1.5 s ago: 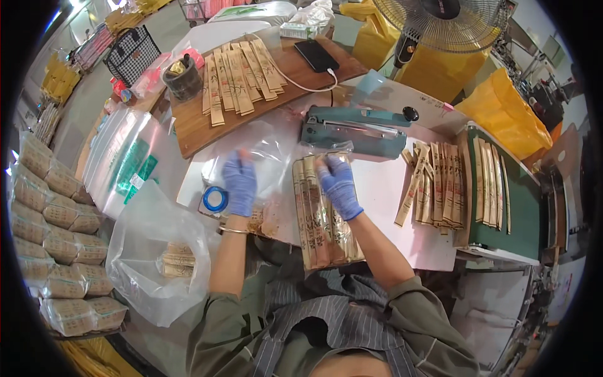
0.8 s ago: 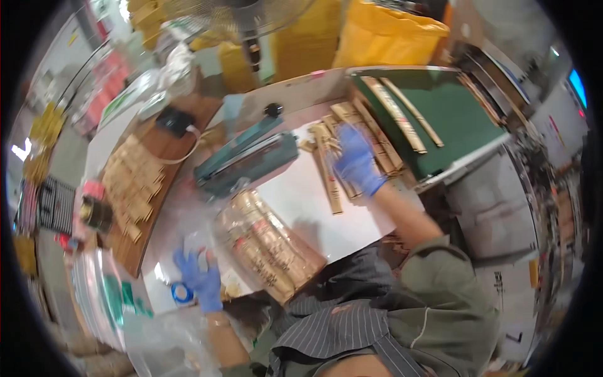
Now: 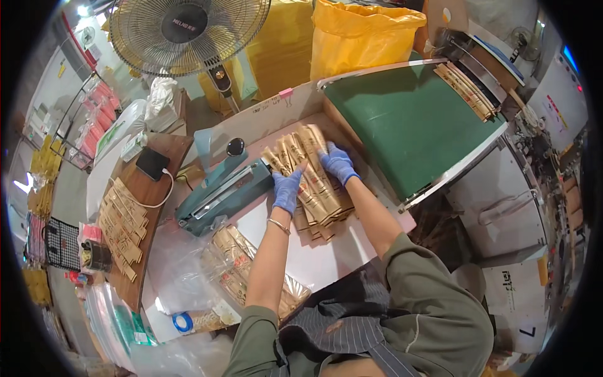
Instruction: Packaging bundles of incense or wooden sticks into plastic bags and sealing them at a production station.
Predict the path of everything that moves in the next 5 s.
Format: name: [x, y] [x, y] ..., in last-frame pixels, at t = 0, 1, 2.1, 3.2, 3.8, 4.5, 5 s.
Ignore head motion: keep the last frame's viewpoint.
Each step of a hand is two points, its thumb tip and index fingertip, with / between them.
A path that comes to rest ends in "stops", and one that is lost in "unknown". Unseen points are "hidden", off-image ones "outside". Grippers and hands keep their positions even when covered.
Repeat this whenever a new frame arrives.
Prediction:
sealed clear pack of paper-sleeved sticks: [247, 269] [247, 269] [247, 269] [247, 269] [247, 269] [273, 289] [119, 367]
bundle of paper-sleeved sticks: [309, 179] [283, 270] [321, 290] [291, 268] [259, 246] [254, 282] outside
small clear plastic bag: [184, 269] [184, 269] [319, 270] [296, 226] [270, 234] [263, 255] [103, 308]
large translucent plastic sack: [184, 358] [184, 358] [184, 358] [184, 358] [184, 358] [184, 358] outside
left hand: [307, 164]/[289, 162] [299, 264]/[283, 210] [324, 339]/[323, 323] [296, 250]/[287, 231] [233, 234]/[233, 231] [255, 285]/[224, 275] outside
right hand: [319, 149]/[333, 143] [280, 256]/[264, 209] [357, 295]/[349, 290] [260, 169]/[269, 166] [255, 149]/[252, 151] [283, 273]/[283, 255] outside/[119, 348]

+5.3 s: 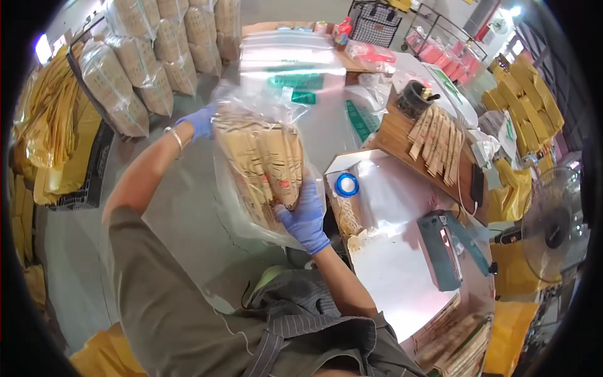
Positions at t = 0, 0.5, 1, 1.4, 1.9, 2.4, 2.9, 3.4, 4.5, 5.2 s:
sealed clear pack of paper-sleeved sticks: [256, 174] [258, 107] [295, 166] hidden hidden hidden hidden hidden hidden hidden
bundle of paper-sleeved sticks: [269, 162] [253, 120] [273, 173] hidden hidden hidden hidden hidden hidden hidden
small clear plastic bag: [266, 151] [254, 106] [274, 171] hidden hidden hidden hidden hidden hidden hidden
bundle of paper-sleeved sticks: [457, 344] [457, 344] [457, 344] [457, 344] [438, 361] [463, 333] [432, 315] [486, 306] [384, 319] [378, 319]
small clear plastic bag: hidden hidden hidden hidden hidden hidden hidden hidden [385, 194] [394, 248]
large translucent plastic sack: [264, 193] [261, 199] [280, 181] stops
left hand: [238, 112]/[248, 112] [191, 102]/[207, 90] [263, 119]/[267, 96] [403, 285]/[418, 272] [419, 284]/[436, 263] [435, 300]/[445, 285] [443, 312]/[440, 287] [447, 318]/[487, 270] [386, 201]/[382, 196] [374, 263]/[376, 256]
right hand: [280, 201]/[305, 166] [266, 172]/[297, 134] [271, 192]/[274, 173] [460, 337]/[470, 336] outside [464, 337]/[463, 342] [447, 312]/[443, 311] [446, 319]/[474, 304] [407, 291]/[398, 283] [402, 288]/[395, 289]

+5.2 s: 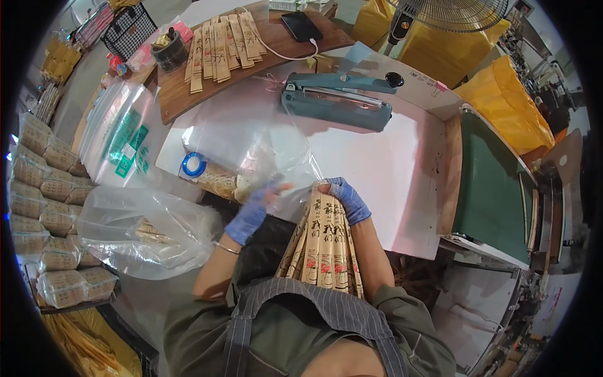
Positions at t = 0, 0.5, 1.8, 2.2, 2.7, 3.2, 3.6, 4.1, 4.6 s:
bundle of paper-sleeved sticks: [323, 240] [328, 248] [331, 234] [369, 134] [381, 178] [388, 184] [339, 157] [329, 162] [314, 173]
small clear plastic bag: [278, 165] [304, 177] [337, 207] [372, 116] [383, 172] [392, 172] [341, 148] [329, 154] [315, 163]
left hand: [274, 196]/[273, 186] [310, 207]/[332, 191] [296, 235]/[298, 220] [310, 57]/[315, 48] [370, 182]/[371, 153] [389, 161]/[387, 148] [333, 134]/[332, 133] [233, 173]/[217, 167] [236, 144]/[229, 142]
right hand: [323, 187]/[320, 192] [318, 185]/[320, 158] [356, 247]/[342, 233] [416, 113]/[421, 111] [379, 175]/[392, 164] [389, 67]/[394, 70] [396, 90]/[392, 89] [398, 94]/[395, 89] [337, 169]/[344, 149]

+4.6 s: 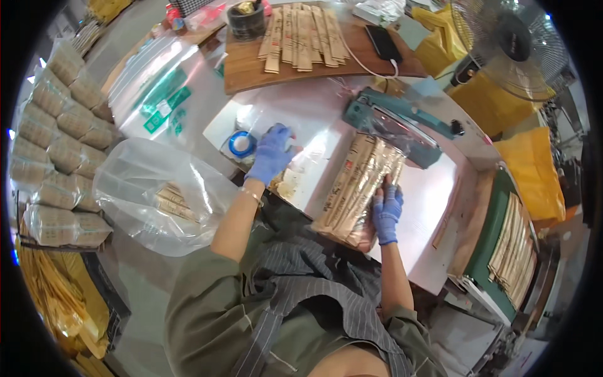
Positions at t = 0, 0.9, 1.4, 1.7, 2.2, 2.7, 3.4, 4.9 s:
bundle of paper-sleeved sticks: [512, 247] [512, 247] [512, 247] [512, 247] [512, 247] [481, 230] [512, 249] [453, 227]
small clear plastic bag: [287, 127] [323, 118] [339, 123] [341, 133] [325, 141] stops
left hand: [293, 141]/[286, 136] [331, 137]/[324, 146] [316, 129]/[315, 141] [323, 146]/[320, 133] [356, 150]/[345, 141] [417, 195]/[422, 176] [437, 205]/[444, 188] [458, 196]/[436, 180]
right hand: [380, 193]/[391, 176] [350, 153]/[350, 161] [340, 150]/[347, 149] [361, 153]/[359, 161] [439, 214]/[444, 216] [521, 276]/[524, 288] [513, 279]/[513, 281] [464, 204]/[463, 204]

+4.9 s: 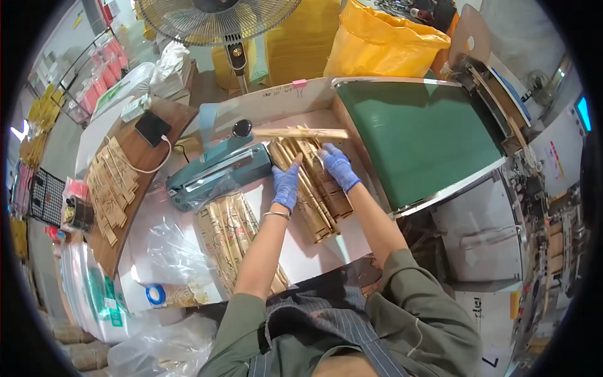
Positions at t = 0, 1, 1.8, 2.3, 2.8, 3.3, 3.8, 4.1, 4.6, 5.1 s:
bundle of paper-sleeved sticks: [311, 187] [304, 189] [279, 186] [284, 184] [211, 213] [182, 302] [205, 318] [233, 307] [259, 301] [184, 292]
small clear plastic bag: [174, 250] [174, 250] [174, 250] [174, 250] [174, 250] [174, 250] [167, 252] [186, 258] [273, 265] [233, 208]
left hand: [298, 155]/[280, 160] [291, 154]/[270, 158] [281, 170]/[269, 168] [286, 160]/[270, 162] [250, 243]/[221, 171] [228, 258]/[251, 230] [165, 260]/[155, 248] [196, 282]/[194, 265] [268, 318]/[287, 314] [169, 183]/[169, 173]
right hand: [322, 146]/[326, 144] [286, 122]/[278, 112] [256, 126]/[256, 126] [297, 154]/[308, 150] [260, 231]/[268, 169] [224, 245]/[215, 209] [184, 276]/[185, 275] [197, 263]/[191, 252] [304, 293]/[306, 270] [286, 198]/[286, 198]

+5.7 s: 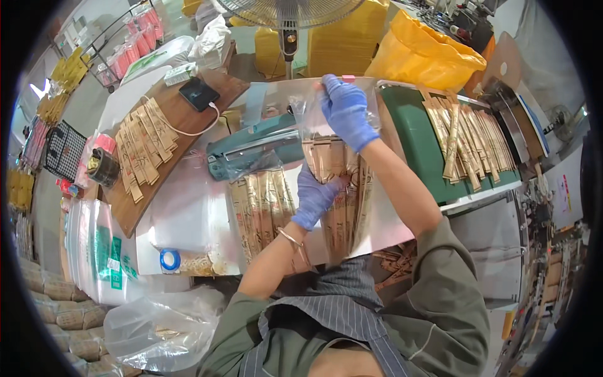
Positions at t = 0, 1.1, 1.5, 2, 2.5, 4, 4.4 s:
bundle of paper-sleeved sticks: [266, 217] [276, 251] [170, 317] [161, 355] [158, 317] hidden hidden
small clear plastic bag: [264, 207] [272, 241] [164, 301] [157, 354] [156, 317] hidden hidden
bundle of paper-sleeved sticks: [341, 193] [277, 232] [173, 276] [160, 341] [160, 314] hidden hidden
small clear plastic bag: [339, 174] [277, 220] [172, 243] [156, 336] [159, 313] hidden hidden
large translucent plastic sack: [162, 330] [162, 330] [162, 330] [182, 332] [159, 320] [136, 310] [136, 310]
small clear plastic bag: hidden hidden hidden hidden hidden [189, 214] [202, 205]
left hand: [348, 180]/[337, 159] [274, 253]/[251, 230] [175, 319]/[135, 285] [145, 345]/[128, 329] [119, 342]/[102, 324] [193, 226]/[189, 226] [203, 213]/[200, 216]
right hand: [317, 99]/[323, 97] [306, 237]/[314, 220] [229, 305]/[216, 253] [187, 343]/[150, 320] [175, 322]/[163, 305] [214, 225]/[214, 211] [224, 206]/[229, 203]

